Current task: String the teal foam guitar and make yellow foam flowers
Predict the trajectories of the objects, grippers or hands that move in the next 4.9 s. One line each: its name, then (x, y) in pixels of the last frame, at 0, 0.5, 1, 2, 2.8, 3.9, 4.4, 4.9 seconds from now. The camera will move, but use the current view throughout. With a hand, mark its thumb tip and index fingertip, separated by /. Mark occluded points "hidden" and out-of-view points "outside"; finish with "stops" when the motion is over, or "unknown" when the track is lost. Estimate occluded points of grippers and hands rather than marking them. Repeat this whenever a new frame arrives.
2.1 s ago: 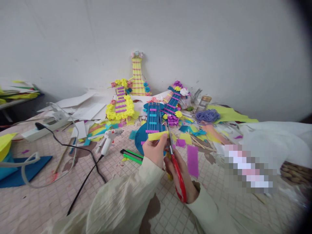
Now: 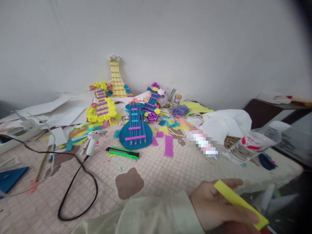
folded yellow paper strip: (240, 203) (183, 212) (116, 182) (113, 185) (114, 182) (114, 180) (115, 180) (114, 177)
red and yellow handled scissors: hidden (224, 178) (199, 163) hidden hidden (200, 163) (198, 157) (172, 137)
large purple paper strip: (169, 146) (169, 146) (169, 146) (166, 143) (166, 126) stops
left hand: (262, 221)/(246, 186) (185, 215)/(191, 219) (124, 182)/(127, 179) (121, 183)/(125, 181) (121, 181)/(124, 179) (122, 179)/(125, 178) (122, 179)/(125, 179) (122, 177)/(124, 178)

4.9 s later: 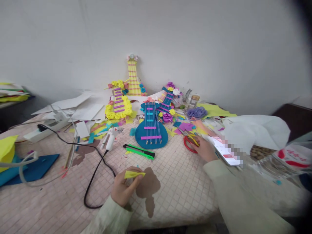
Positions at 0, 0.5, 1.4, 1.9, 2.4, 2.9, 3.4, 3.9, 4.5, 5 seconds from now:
folded yellow paper strip: (134, 174) (155, 150) (158, 147) (156, 145) (154, 143) (156, 145) (157, 144) (159, 135) (159, 145) (160, 147)
left hand: (141, 175)/(143, 176) (164, 153)/(161, 155) (166, 151)/(165, 153) (163, 149)/(161, 150) (161, 145)/(159, 145) (164, 148)/(163, 151) (159, 143)/(158, 147) (159, 132)/(159, 136) (158, 141)/(159, 144) (157, 140)/(159, 144)
right hand: (192, 142)/(193, 136) (165, 139)/(164, 143) (169, 213)/(179, 215) outside (167, 175)/(168, 186) (163, 147)/(163, 149) (161, 147)/(161, 151) (158, 137)/(164, 144) (160, 147)/(162, 155) (161, 149)/(163, 155)

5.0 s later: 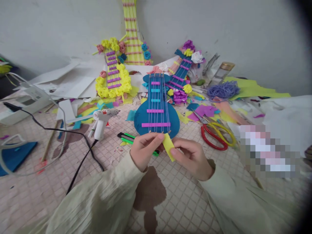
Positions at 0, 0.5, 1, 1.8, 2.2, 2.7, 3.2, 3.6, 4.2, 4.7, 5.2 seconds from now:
folded yellow paper strip: (169, 147) (164, 138) (167, 143) (168, 149) (166, 150) (170, 152) (172, 153) (171, 154) stops
left hand: (165, 135)/(167, 139) (169, 141)/(170, 140) (170, 141)/(172, 139) (168, 143)/(169, 149) (168, 142)/(168, 150) (169, 144)/(168, 152) (172, 149)/(170, 155) (171, 148)/(169, 156) stops
right hand: (170, 150)/(173, 159) (169, 150)/(168, 151) (171, 144)/(171, 152) (172, 144)/(172, 145) (172, 146)/(168, 145) (171, 142)/(169, 144) stops

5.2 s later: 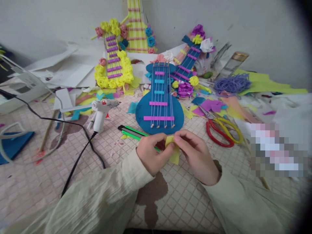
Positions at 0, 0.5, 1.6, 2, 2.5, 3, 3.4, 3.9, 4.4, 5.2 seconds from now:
left hand: (174, 143)/(171, 152) (174, 143)/(171, 151) (171, 139)/(166, 148) (174, 142)/(168, 152) (173, 140)/(168, 149) (172, 138)/(171, 142) (172, 140)/(170, 137) (175, 141)/(174, 137) stops

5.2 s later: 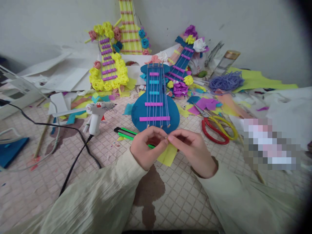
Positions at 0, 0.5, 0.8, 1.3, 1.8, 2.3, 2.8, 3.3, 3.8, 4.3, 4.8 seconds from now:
folded yellow paper strip: (168, 154) (167, 153) (167, 153) (167, 152) (167, 152) (167, 153) (167, 152) (168, 150) (169, 149) (170, 144) (172, 143)
left hand: (170, 140)/(167, 138) (169, 140)/(167, 137) (170, 141)/(167, 138) (168, 140)/(167, 137) (167, 141)/(167, 138) (168, 140)/(167, 138) (166, 140)/(165, 143) (166, 139)/(165, 144) (165, 140)/(165, 144) (174, 146)/(169, 140) (171, 144)/(169, 147)
right hand: (169, 137)/(167, 141) (169, 136)/(168, 141) (168, 137)/(167, 141) (168, 137)/(167, 141) (168, 138)/(167, 142) (168, 138)/(167, 142) (169, 138)/(168, 142) (170, 136)/(169, 140) (171, 135)/(170, 139) (174, 133)/(173, 136) (174, 132)/(173, 136)

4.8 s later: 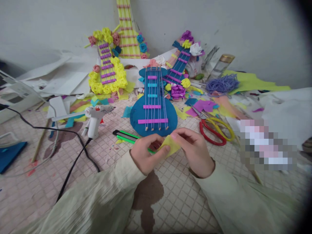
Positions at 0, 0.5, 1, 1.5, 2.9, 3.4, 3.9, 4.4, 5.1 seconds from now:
folded yellow paper strip: (169, 146) (166, 140) (169, 149) (166, 151) (162, 149) stops
left hand: (168, 146)/(166, 149) (166, 143)/(163, 149) (163, 143)/(159, 152) (166, 143)/(161, 152) (166, 143)/(164, 148) (168, 145)/(164, 150) (168, 146)/(164, 150) stops
right hand: (171, 134)/(171, 138) (171, 134)/(170, 137) (166, 141)/(167, 143) (168, 139)/(168, 140) (166, 141)/(166, 143) stops

